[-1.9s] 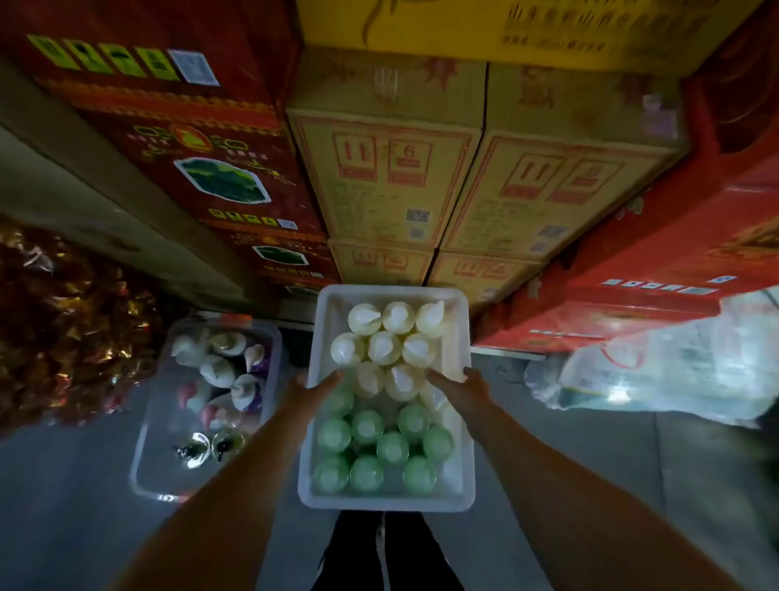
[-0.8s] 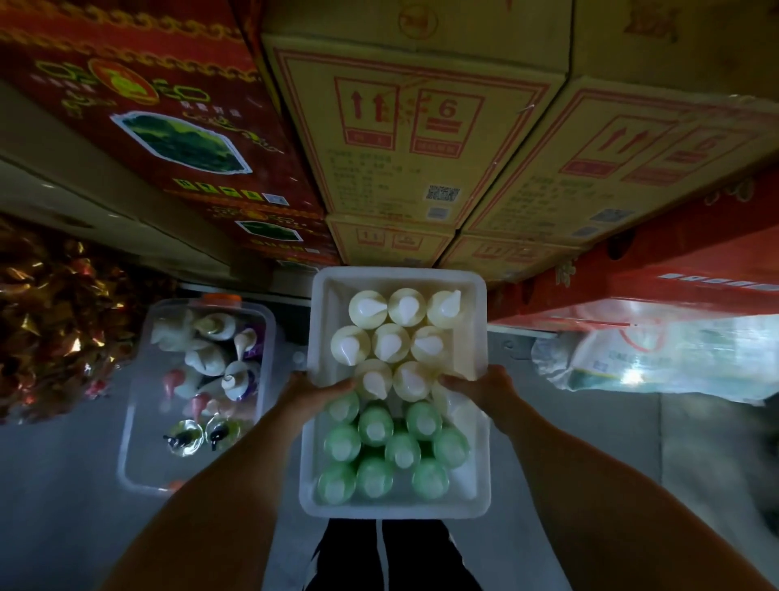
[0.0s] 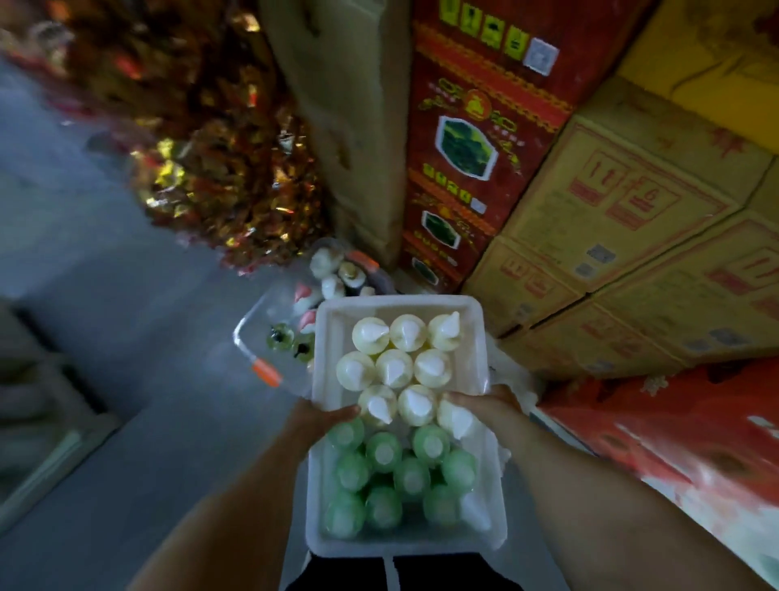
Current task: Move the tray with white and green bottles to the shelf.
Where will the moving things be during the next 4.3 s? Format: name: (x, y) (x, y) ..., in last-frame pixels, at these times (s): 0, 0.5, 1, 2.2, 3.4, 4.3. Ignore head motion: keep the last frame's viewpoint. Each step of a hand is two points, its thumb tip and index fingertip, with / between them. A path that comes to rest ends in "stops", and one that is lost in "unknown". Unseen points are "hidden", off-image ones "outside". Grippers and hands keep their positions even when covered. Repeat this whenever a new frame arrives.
white plastic tray of white and green bottles: (403, 424) (271, 502) outside outside hidden hidden
left hand: (360, 411)/(332, 415) (184, 555)/(196, 544) outside outside unknown
right hand: (439, 395)/(472, 396) (275, 451)/(322, 413) outside/(64, 550) outside unknown

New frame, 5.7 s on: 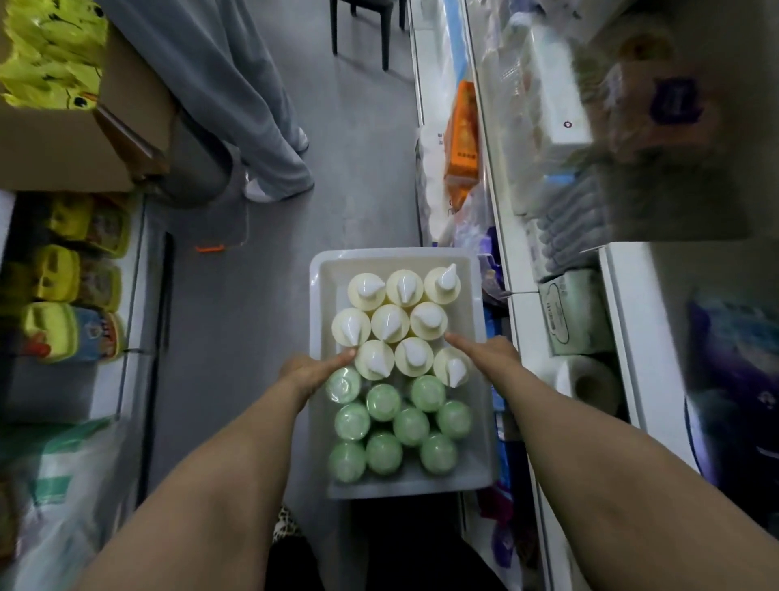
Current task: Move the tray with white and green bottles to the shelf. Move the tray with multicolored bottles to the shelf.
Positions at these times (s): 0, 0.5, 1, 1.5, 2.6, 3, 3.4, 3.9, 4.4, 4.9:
white plastic tray of white and green bottles: (399, 372) (400, 371) (398, 376) (357, 441) hidden hidden hidden hidden hidden hidden
left hand: (359, 350)/(319, 366) (360, 346)/(323, 366) (376, 328)/(334, 314) (513, 354)/(492, 320) unknown
right hand: (446, 332)/(474, 345) (446, 330)/(479, 344) (475, 332)/(483, 353) (599, 414)/(599, 412) unknown

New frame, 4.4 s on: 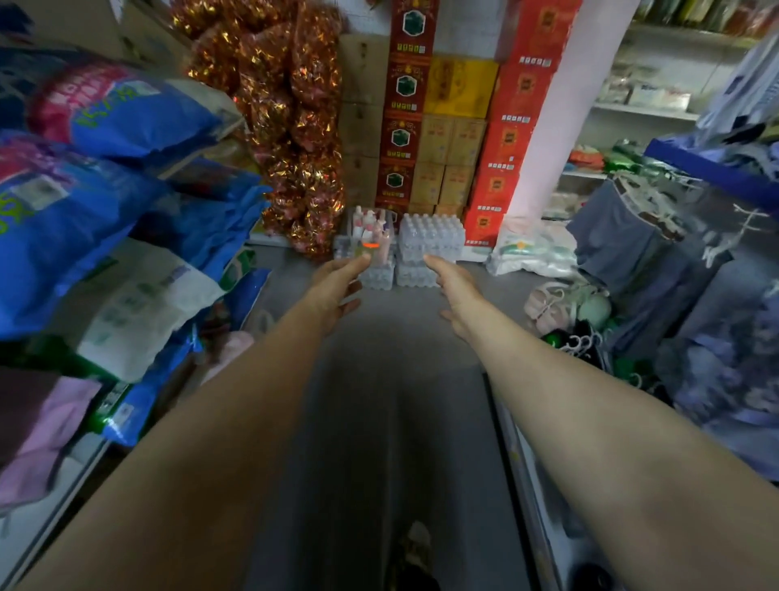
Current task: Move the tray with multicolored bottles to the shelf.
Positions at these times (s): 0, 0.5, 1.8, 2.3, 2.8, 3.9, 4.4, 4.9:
clear orange-latched tray of multicolored bottles: (370, 238) (370, 238) (370, 238) (370, 238) (370, 238) (369, 240) (373, 237) (375, 215)
left hand: (371, 258)/(365, 262) (389, 190)/(385, 197) (370, 146)/(367, 157) (364, 161)/(363, 164) (361, 189)/(360, 191) (358, 219)/(348, 227) (359, 214)/(350, 224) (361, 195)/(360, 203)
right hand: (419, 256)/(429, 264) (417, 191)/(419, 204) (389, 148)/(391, 155) (384, 163)/(385, 170) (385, 189)/(387, 195) (380, 217)/(389, 223) (382, 211)/(390, 217) (382, 189)/(390, 197)

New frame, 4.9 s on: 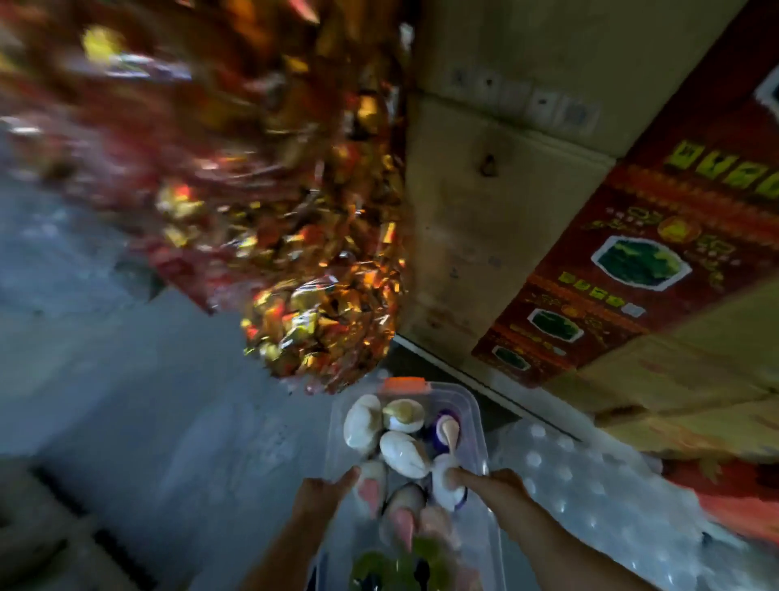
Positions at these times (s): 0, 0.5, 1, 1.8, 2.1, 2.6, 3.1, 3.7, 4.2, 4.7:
clear orange-latched tray of multicolored bottles: (408, 494) outside outside outside outside hidden hidden hidden hidden hidden
left hand: (363, 475)/(349, 500) outside unknown
right hand: (444, 473)/(469, 490) outside/(361, 547) outside unknown

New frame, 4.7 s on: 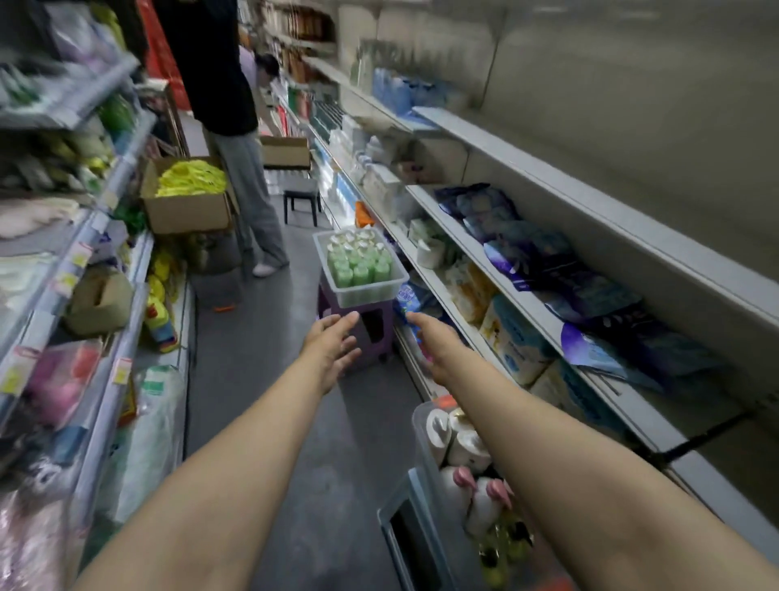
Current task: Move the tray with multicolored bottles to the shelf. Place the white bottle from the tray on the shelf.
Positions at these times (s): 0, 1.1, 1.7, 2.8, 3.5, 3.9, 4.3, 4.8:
white ZYOME pump bottle: hidden hidden (380, 253) (380, 253) (378, 254) (380, 255) (380, 225) (386, 159)
left hand: (358, 316)/(346, 319) (343, 201)/(340, 209) (347, 196)/(346, 204) (378, 227)/(383, 231) (376, 245)/(383, 246) (379, 246)/(384, 246) (381, 213)/(384, 213) (389, 125)/(393, 130)
right hand: (403, 315)/(407, 323) (370, 202)/(368, 207) (368, 203)/(371, 212) (388, 231)/(383, 234) (387, 231)/(384, 238) (387, 236)/(383, 238) (385, 215)/(383, 222) (385, 147)/(394, 150)

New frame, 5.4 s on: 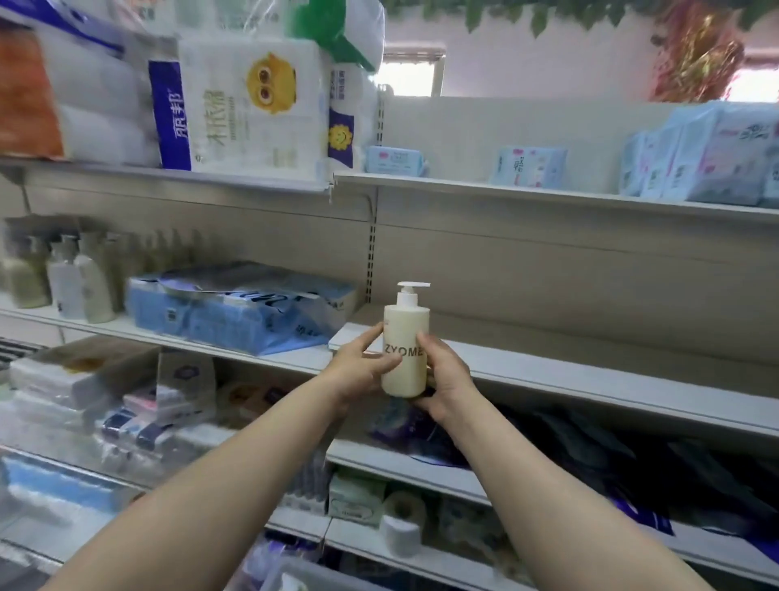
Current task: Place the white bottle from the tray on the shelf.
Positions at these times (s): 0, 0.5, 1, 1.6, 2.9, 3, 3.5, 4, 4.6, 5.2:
white ZYOME pump bottle: (405, 347) (371, 312) (380, 294) (386, 285) (380, 276) (377, 274) (380, 277) (380, 277) hidden hidden
left hand: (402, 356)/(390, 326) (366, 330)/(358, 286) (373, 301)/(372, 300) (376, 298)/(373, 282) (382, 294)/(374, 288) (383, 300)/(373, 289) (349, 331)/(344, 323) (310, 515)/(308, 504) outside outside
right hand: (413, 333)/(408, 335) (381, 303)/(373, 298) (401, 283)/(386, 292) (407, 289)/(403, 289) (394, 278)/(390, 285) (398, 286)/(397, 287) (372, 329)/(369, 328) (363, 508)/(360, 517) outside outside

